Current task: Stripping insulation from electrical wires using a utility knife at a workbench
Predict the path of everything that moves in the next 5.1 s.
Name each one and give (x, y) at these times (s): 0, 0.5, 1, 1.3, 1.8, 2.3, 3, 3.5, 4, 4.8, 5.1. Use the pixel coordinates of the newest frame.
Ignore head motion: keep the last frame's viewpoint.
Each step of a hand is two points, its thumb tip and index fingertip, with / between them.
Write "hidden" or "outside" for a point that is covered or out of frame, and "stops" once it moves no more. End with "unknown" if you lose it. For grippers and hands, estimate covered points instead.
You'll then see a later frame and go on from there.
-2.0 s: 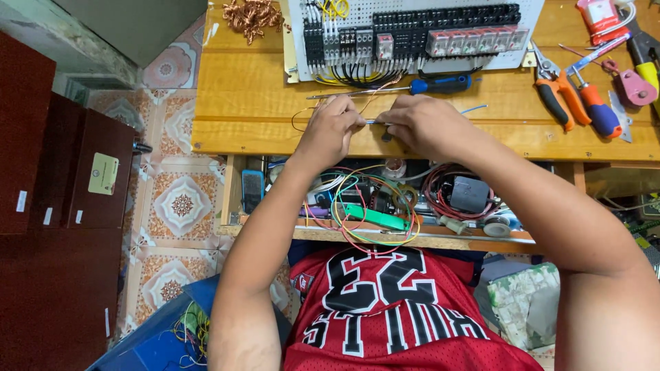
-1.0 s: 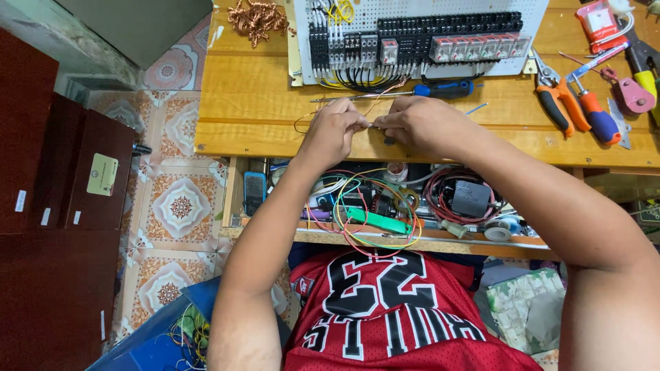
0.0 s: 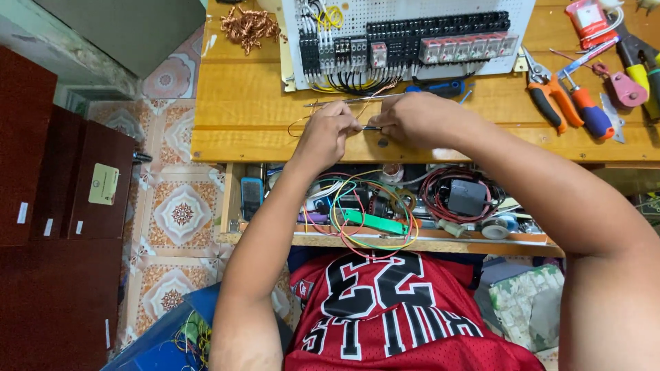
silver-white utility knife: hidden hidden hidden hidden (442, 126) (437, 133) (441, 136) (448, 134) (453, 134) (460, 133) (463, 133)
blue insulated copper wire: (366, 127) (368, 128) (368, 127) (368, 127) (373, 125) (375, 126) (378, 126) (380, 127) stops
right hand: (384, 131)/(378, 127) (386, 128)/(382, 128) (389, 130)/(386, 131) (392, 130)/(387, 130) (397, 137)/(389, 132) (399, 141)/(388, 132) (404, 140)/(391, 131) (410, 137)/(395, 130) (418, 133)/(402, 129) (418, 136)/(409, 129) (421, 134)/(411, 129)

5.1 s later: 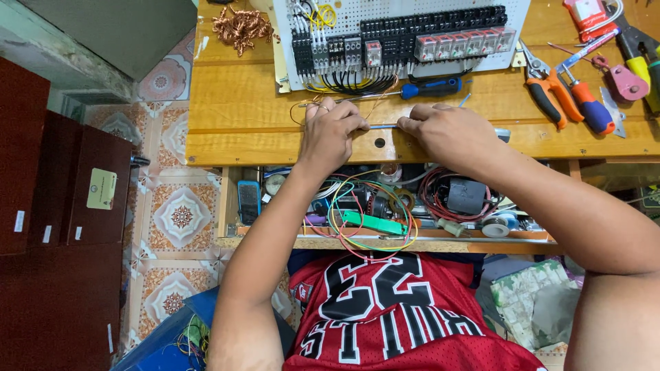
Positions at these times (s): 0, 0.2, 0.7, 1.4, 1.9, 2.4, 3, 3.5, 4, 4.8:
silver-white utility knife: (460, 132) (465, 132) (474, 131) (491, 130) (500, 132) (516, 126) (513, 149) stops
blue insulated copper wire: (381, 126) (383, 126) (386, 125) (393, 125) (397, 124) (388, 106) (406, 125) (409, 132) (407, 133) (368, 122)
left hand: (350, 126)/(363, 132) (351, 126)/(364, 132) (349, 127)/(363, 131) (350, 126)/(364, 132) (359, 125)/(357, 123) (338, 111)/(337, 112) (356, 127)/(357, 124) (365, 137)/(362, 129) (375, 139)/(376, 133) (339, 110)/(341, 95)
right hand: (418, 134)/(408, 129) (420, 133)/(412, 128) (430, 132)/(420, 128) (448, 130)/(435, 129) (460, 127)/(455, 119) (476, 116)/(475, 104) (399, 141)/(396, 125) (373, 144)/(372, 140) (374, 154)/(383, 160) (347, 148)/(351, 151)

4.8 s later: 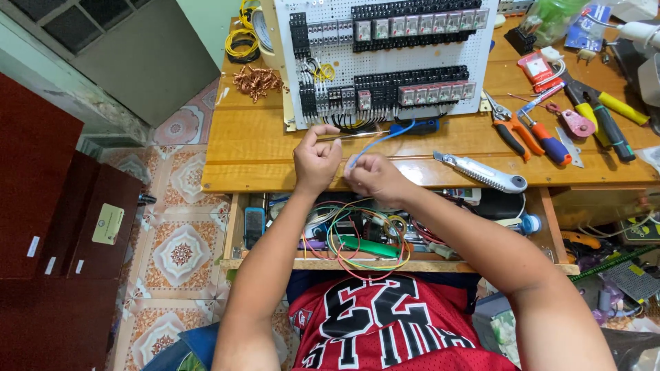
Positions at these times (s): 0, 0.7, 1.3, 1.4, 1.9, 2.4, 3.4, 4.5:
blue insulated copper wire: (361, 153) (359, 205) (373, 186) (371, 181) (357, 183) (370, 167) (385, 152) (377, 155)
left hand: (337, 142)/(338, 131) (316, 137)/(323, 134) (329, 140)/(333, 137) (328, 139)/(332, 135) (317, 134)/(319, 130) (305, 129)/(306, 117) (321, 179)/(328, 153) (363, 160)/(361, 159)
right hand: (344, 174)/(347, 177) (383, 262)/(396, 270) (383, 225)/(388, 216) (373, 197)/(377, 187) (370, 195)/(380, 187) (394, 155)/(390, 159) (403, 139)/(397, 156) (398, 151)/(402, 162)

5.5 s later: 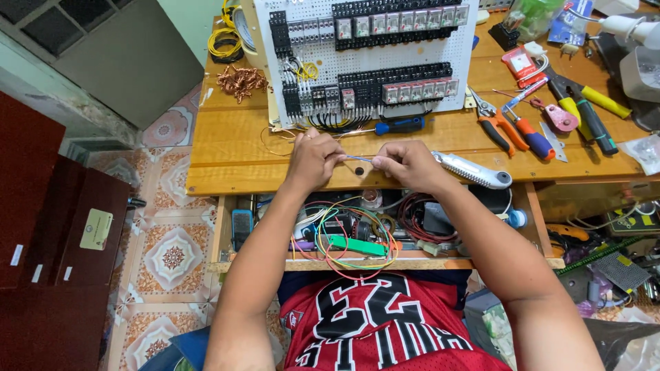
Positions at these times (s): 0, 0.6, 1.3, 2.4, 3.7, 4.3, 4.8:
right hand: (374, 162)/(378, 170) (382, 148)/(391, 152) (367, 158)/(373, 158) (380, 144)/(384, 146) (391, 154)/(394, 157) (378, 161)/(377, 161) (373, 170)/(366, 161)

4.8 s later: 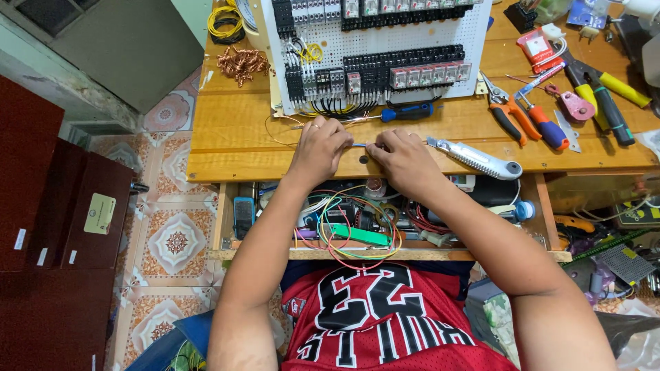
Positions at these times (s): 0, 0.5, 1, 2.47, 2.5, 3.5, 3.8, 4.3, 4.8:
silver-white utility knife: (475, 158) (475, 158) (475, 158) (463, 151) (462, 151) (377, 146) (379, 145) (377, 145) (371, 143)
right hand: (379, 158)/(372, 150) (377, 161)/(368, 151) (371, 170)/(363, 153) (445, 151)/(439, 134) (445, 149)/(438, 133) (378, 147)/(368, 142) (376, 148)/(369, 144) (374, 149)/(365, 144) (373, 146)/(363, 142)

